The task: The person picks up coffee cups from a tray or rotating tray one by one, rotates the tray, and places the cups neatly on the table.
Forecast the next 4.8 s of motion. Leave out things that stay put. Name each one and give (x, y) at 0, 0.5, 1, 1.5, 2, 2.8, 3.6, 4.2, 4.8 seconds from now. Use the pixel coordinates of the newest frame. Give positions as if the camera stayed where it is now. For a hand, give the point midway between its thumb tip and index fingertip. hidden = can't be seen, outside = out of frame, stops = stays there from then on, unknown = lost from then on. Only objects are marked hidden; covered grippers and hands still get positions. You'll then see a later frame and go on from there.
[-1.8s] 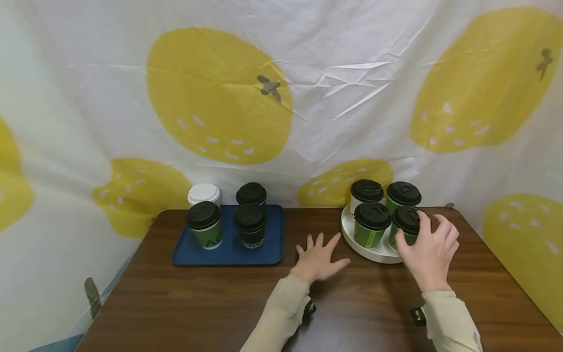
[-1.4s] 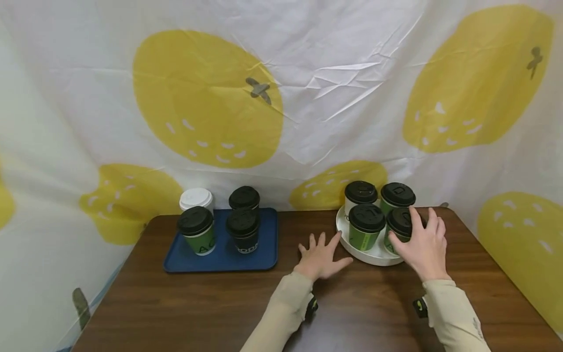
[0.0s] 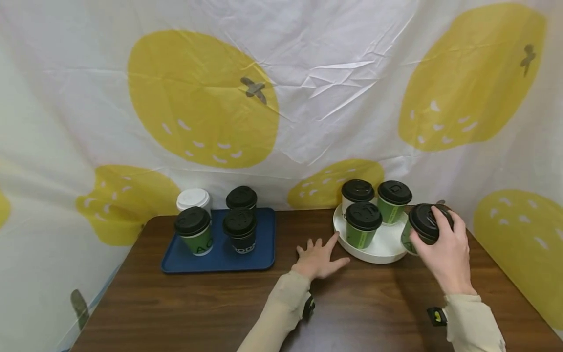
green coffee cup with black lid: (424, 228) (453, 249) (466, 259) (472, 262) (473, 262) (477, 266) stops
green coffee cup with black lid: (362, 225) (362, 225) (362, 225) (362, 225) (362, 225) (362, 225) (362, 225) (362, 225) (375, 231)
right hand: (409, 216) (435, 233) (447, 241) (453, 243) (452, 244) (450, 240) (415, 232) (376, 224) (359, 215)

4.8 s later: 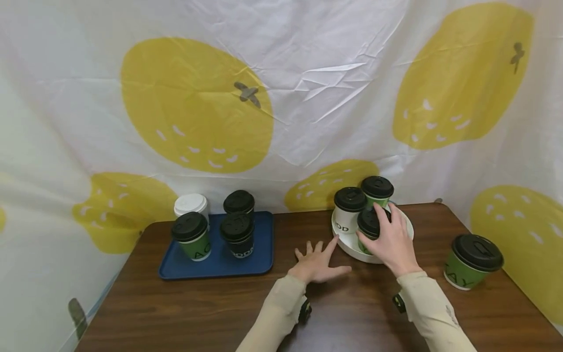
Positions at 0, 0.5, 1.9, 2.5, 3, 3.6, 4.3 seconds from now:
green coffee cup with black lid: (372, 231) (371, 230) (390, 231) (394, 232) (401, 236) (412, 244) (418, 255)
right hand: (357, 215) (355, 217) (374, 214) (378, 216) (384, 219) (394, 224) (400, 234)

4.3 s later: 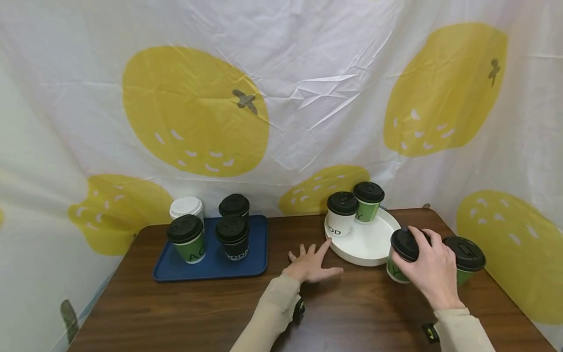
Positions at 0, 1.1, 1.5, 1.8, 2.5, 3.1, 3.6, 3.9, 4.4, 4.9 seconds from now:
right hand: (389, 235) (388, 244) (389, 244) (389, 243) (347, 228) (331, 205) stops

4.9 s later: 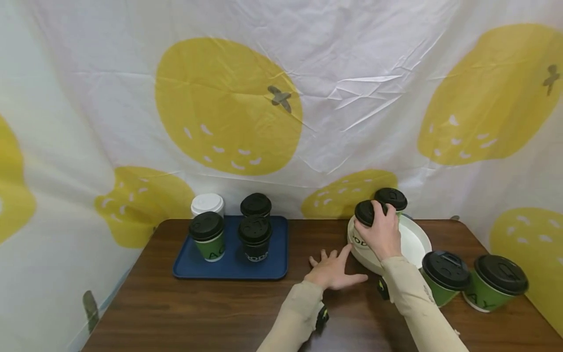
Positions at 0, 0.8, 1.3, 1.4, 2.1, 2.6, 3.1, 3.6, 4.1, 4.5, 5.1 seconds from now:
white coffee cup with black lid: (368, 224) (378, 235) (390, 250) (391, 254) (397, 274) (398, 278) stops
right hand: (355, 208) (364, 218) (373, 232) (375, 235) (380, 254) (380, 257) (379, 258) (379, 257) (378, 257) (379, 255) (367, 244)

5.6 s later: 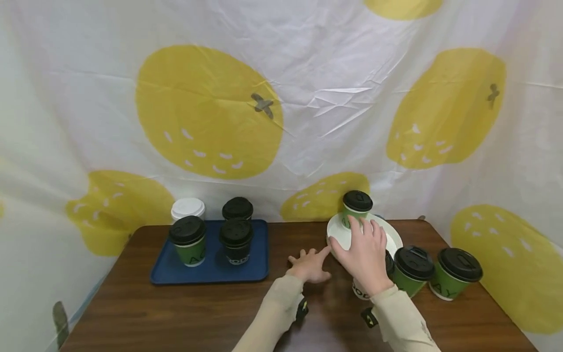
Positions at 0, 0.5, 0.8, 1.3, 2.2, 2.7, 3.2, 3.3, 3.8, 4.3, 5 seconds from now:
green coffee cup with black lid: (356, 209) (356, 209) (356, 209) (345, 217) (345, 221) (346, 221) (343, 225) (342, 227) (337, 237) (334, 252) (334, 263)
left hand: (324, 254) (323, 256) (323, 257) (322, 258) (318, 259) (314, 264) (311, 266) (310, 266) (304, 265) stops
right hand: (332, 224) (321, 217) (324, 207) (327, 203) (333, 209) (335, 207) (333, 210) (331, 212) (325, 222) (323, 236) (322, 246)

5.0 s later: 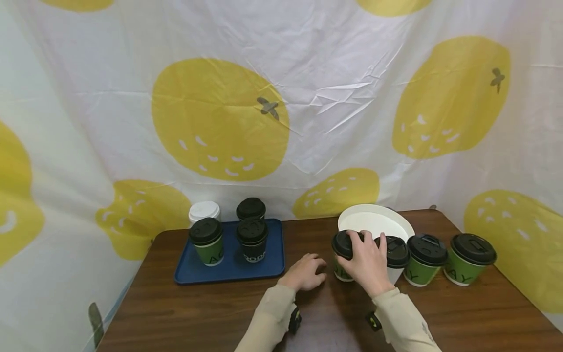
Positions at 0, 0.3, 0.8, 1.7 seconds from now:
left hand: (319, 264) (319, 264) (318, 265) (247, 263)
right hand: (334, 239) (334, 242) (336, 244) (269, 236)

